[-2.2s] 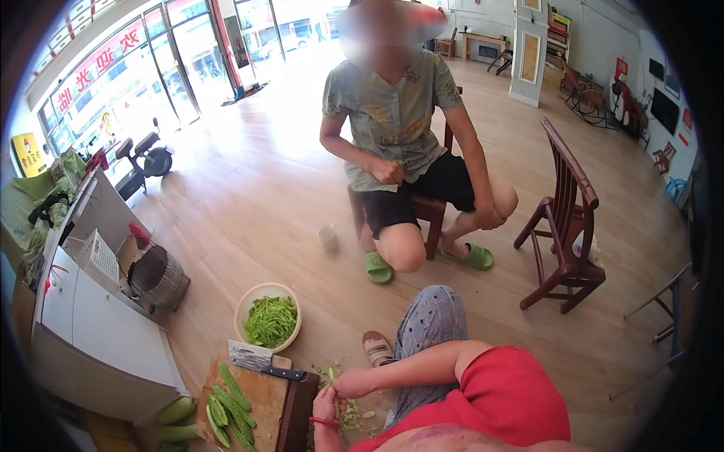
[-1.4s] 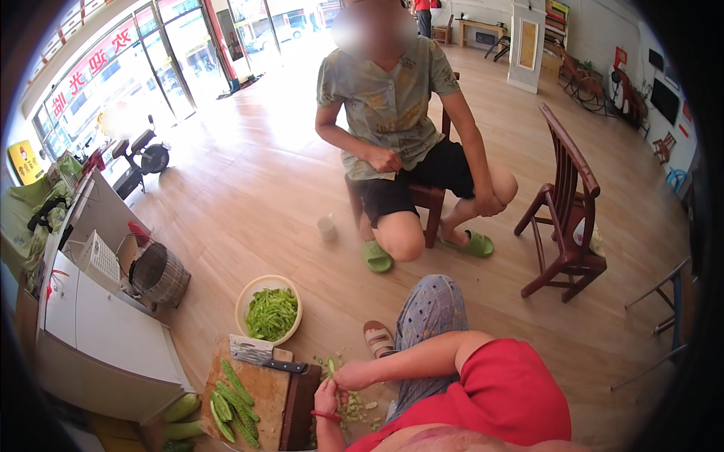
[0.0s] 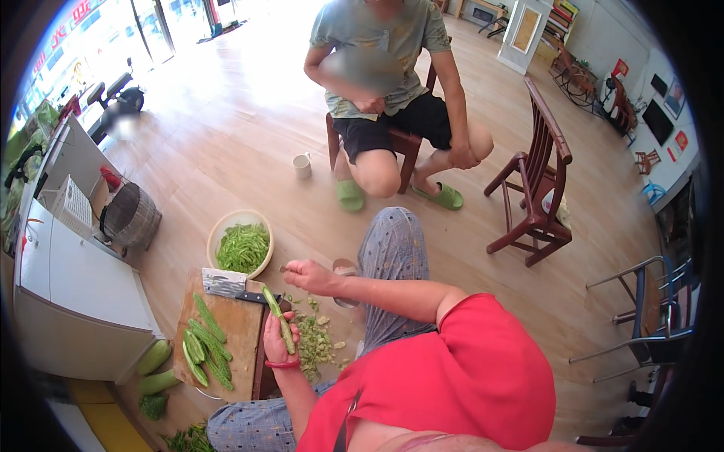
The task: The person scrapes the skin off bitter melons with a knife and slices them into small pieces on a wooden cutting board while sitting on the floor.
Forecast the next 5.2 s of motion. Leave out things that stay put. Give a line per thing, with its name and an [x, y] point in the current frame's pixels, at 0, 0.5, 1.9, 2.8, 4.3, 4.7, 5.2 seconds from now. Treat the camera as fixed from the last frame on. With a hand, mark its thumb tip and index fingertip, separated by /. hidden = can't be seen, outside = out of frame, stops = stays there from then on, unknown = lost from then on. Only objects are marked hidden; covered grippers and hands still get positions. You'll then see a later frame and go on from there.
hollowed bitter melon half: [278, 318] [285, 317] [275, 309] [288, 305] [289, 311] stops
metal spoon: [317, 286] [317, 308] [312, 311] [319, 306] [323, 303] stops
left hand: [272, 316]/[277, 307] [279, 316]/[287, 306] [277, 318]/[279, 306] [284, 315]/[289, 305] [283, 315]/[293, 308] [288, 320]/[297, 311] [288, 319]/[296, 311]
right hand: [285, 276]/[289, 280] [284, 301]/[289, 300] [291, 307]/[291, 305] [305, 314]/[306, 310] [306, 311]/[306, 308] [311, 320]/[312, 316] [307, 314]/[309, 310]

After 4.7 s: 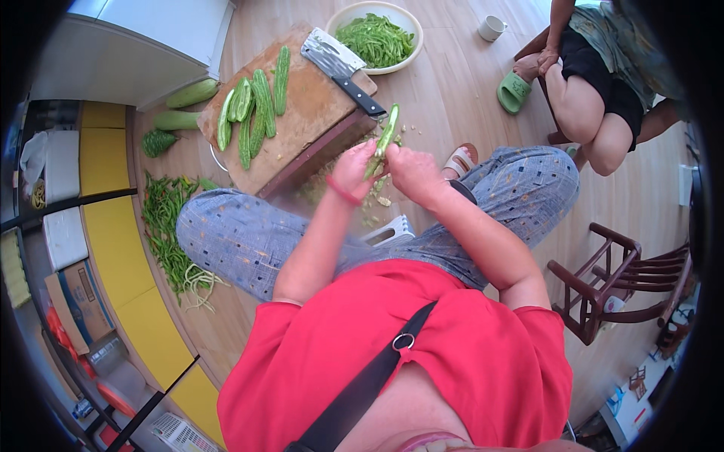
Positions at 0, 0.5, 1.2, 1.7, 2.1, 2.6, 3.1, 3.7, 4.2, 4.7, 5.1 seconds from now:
hollowed bitter melon half: [382, 141] [384, 142] [383, 133] [378, 132] [379, 131] [368, 130] [369, 137] [377, 128] [349, 122] [359, 121] [371, 129]
metal spoon: [419, 171] [422, 165] [411, 175] [407, 173] [410, 173] [409, 174] [396, 179] [401, 177] [404, 167] [400, 159] [402, 161]
left hand: [373, 142]/[389, 142] [374, 142]/[390, 141] [370, 137]/[386, 136] [366, 133]/[387, 134] [368, 134]/[387, 135] [359, 132]/[381, 133] [360, 139]/[374, 136] [366, 135]/[374, 129] [342, 123]/[351, 120] [355, 123]/[362, 122] [365, 136]/[373, 137]
right hand: [395, 162]/[399, 160] [396, 153]/[401, 151] [388, 170]/[387, 167] [387, 166]/[386, 163] [388, 166]/[387, 162] [387, 173]/[383, 166] [371, 181]/[373, 177] [372, 175]/[374, 170] [369, 163]/[379, 162] [377, 143]/[380, 143] [388, 129]/[384, 128]

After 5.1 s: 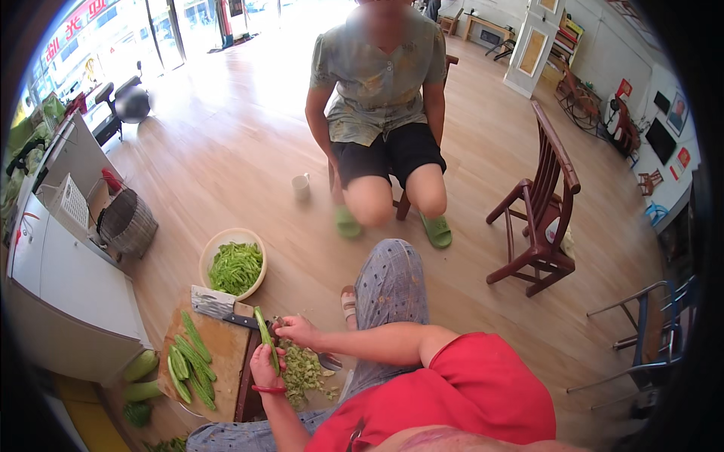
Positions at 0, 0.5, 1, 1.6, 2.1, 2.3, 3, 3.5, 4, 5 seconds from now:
hollowed bitter melon half: [267, 338] [277, 335] [283, 333] [280, 333] [288, 312] [290, 310] [289, 318] [293, 305] [288, 310] [289, 339]
metal spoon: [303, 342] [306, 341] [307, 340] [307, 339] [312, 329] [313, 327] [313, 329] [316, 323] [313, 324] [323, 335]
left hand: [267, 345]/[272, 342] [279, 347]/[284, 344] [285, 345]/[291, 345] [292, 351]/[294, 344] [259, 341]/[251, 317] [244, 331]/[242, 298] [258, 302]/[246, 280] [270, 306]/[271, 302] [297, 352]/[294, 353] [274, 331]/[279, 316]
right hand: [277, 330]/[276, 331] [275, 330]/[278, 334] [278, 328]/[282, 331] [277, 329]/[279, 330] [287, 303]/[289, 307] [288, 299]/[290, 304] [287, 302]/[289, 307] [290, 295]/[291, 300] [286, 299]/[288, 303] [281, 320]/[282, 324]

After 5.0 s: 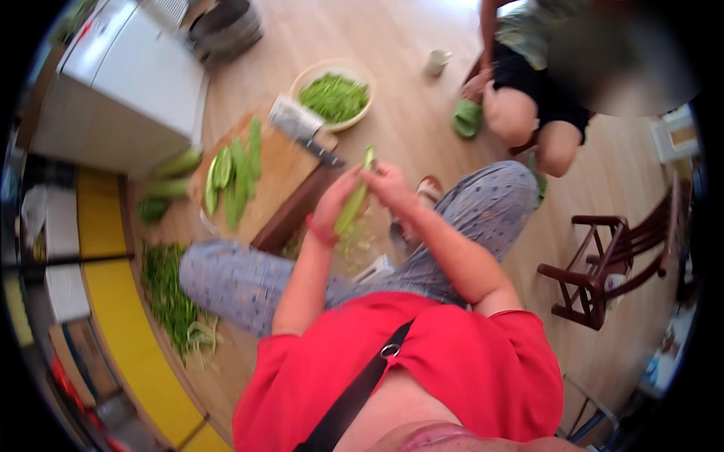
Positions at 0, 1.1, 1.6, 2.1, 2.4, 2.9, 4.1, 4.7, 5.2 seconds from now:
hollowed bitter melon half: [356, 194] [342, 190] [332, 190] [328, 189] [322, 189] [330, 184] [310, 187] [319, 184] [330, 189]
metal spoon: [394, 209] [387, 202] [379, 219] [377, 218] [373, 216] [368, 217] [375, 213] [369, 204] [355, 196]
left hand: [347, 179]/[358, 166] [346, 186]/[354, 170] [334, 182]/[343, 169] [332, 179]/[345, 168] [327, 178]/[340, 167] [323, 174]/[334, 167] [300, 173]/[314, 165] [307, 172]/[322, 170] [331, 178]/[330, 172]
right hand: [360, 171]/[357, 176] [368, 191]/[366, 187] [358, 214]/[356, 210] [355, 217]/[351, 212] [353, 217]/[346, 211] [331, 228]/[342, 217] [336, 225]/[346, 217] [336, 199]/[350, 204] [337, 186]/[340, 196]

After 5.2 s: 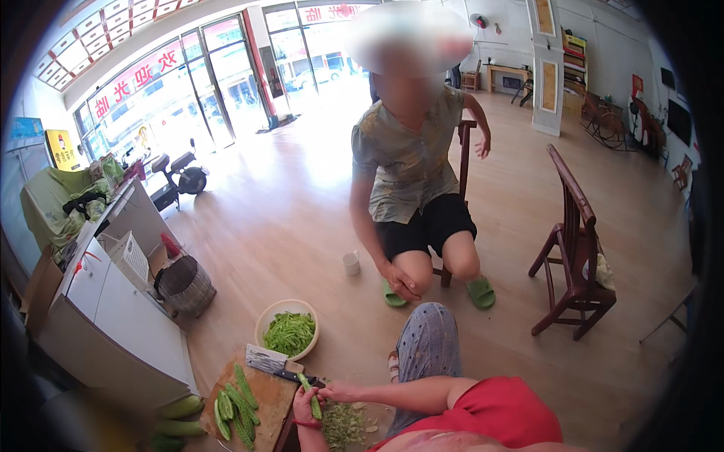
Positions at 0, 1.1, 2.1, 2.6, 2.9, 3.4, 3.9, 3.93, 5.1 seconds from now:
hollowed bitter melon half: [310, 395] [311, 402] [300, 403] [216, 404] [220, 413] [220, 422] stops
metal spoon: [337, 394] [341, 397] [337, 397] [332, 403] [326, 405] [318, 412] [313, 412] [312, 412] [336, 396]
curved bitter melon half with seeds: [242, 435] [242, 435] [242, 435] [242, 435] [242, 435] [237, 429] [252, 437] [255, 437] [302, 414]
left hand: [312, 389]/[310, 386] [315, 396]/[309, 391] [303, 397]/[301, 389] [222, 409]/[215, 405] [225, 418]/[218, 416] [245, 429]/[236, 429] [252, 442]/[258, 432] [255, 442]/[261, 430] [307, 413]/[306, 402]
right hand: [319, 393]/[326, 400] [323, 402]/[329, 399] [325, 396]/[329, 398] [324, 404]/[325, 403] [321, 406]/[323, 405] [311, 413]/[313, 412] [300, 409]/[304, 410] [297, 409]/[302, 410] [322, 400]/[323, 398]

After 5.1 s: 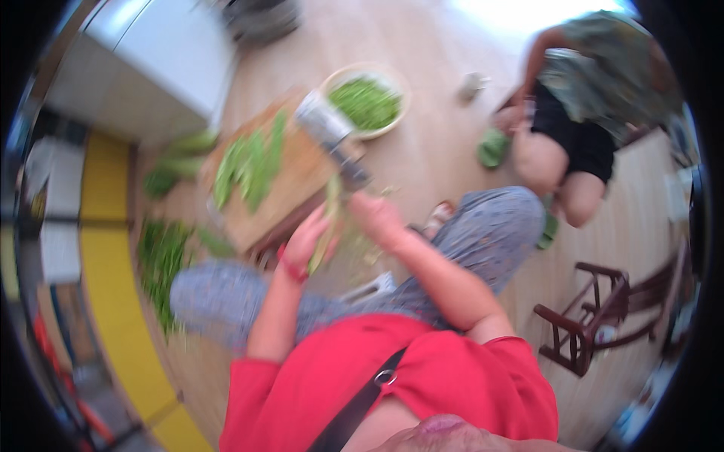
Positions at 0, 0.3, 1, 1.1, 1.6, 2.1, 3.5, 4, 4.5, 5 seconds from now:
metal spoon: [373, 211] [376, 202] [385, 210] [384, 210] [384, 211] [388, 217] [378, 207] [381, 209] [655, 258] [408, 185]
curved bitter melon half with seeds: [328, 224] [356, 229] [358, 233] [357, 234] [356, 232] [356, 233] hidden [359, 236] [363, 229] [353, 224]
left hand: [330, 217]/[335, 198] [346, 219]/[353, 200] [344, 203]/[359, 212] stops
right hand: [354, 206]/[357, 203] [357, 187]/[359, 189] [360, 189]/[360, 198] [360, 189]/[360, 198] [361, 189]/[362, 198] [364, 192]/[366, 203] [360, 191]/[361, 199] [362, 190]/[363, 198] [662, 260]/[658, 235] [381, 161]/[378, 168]

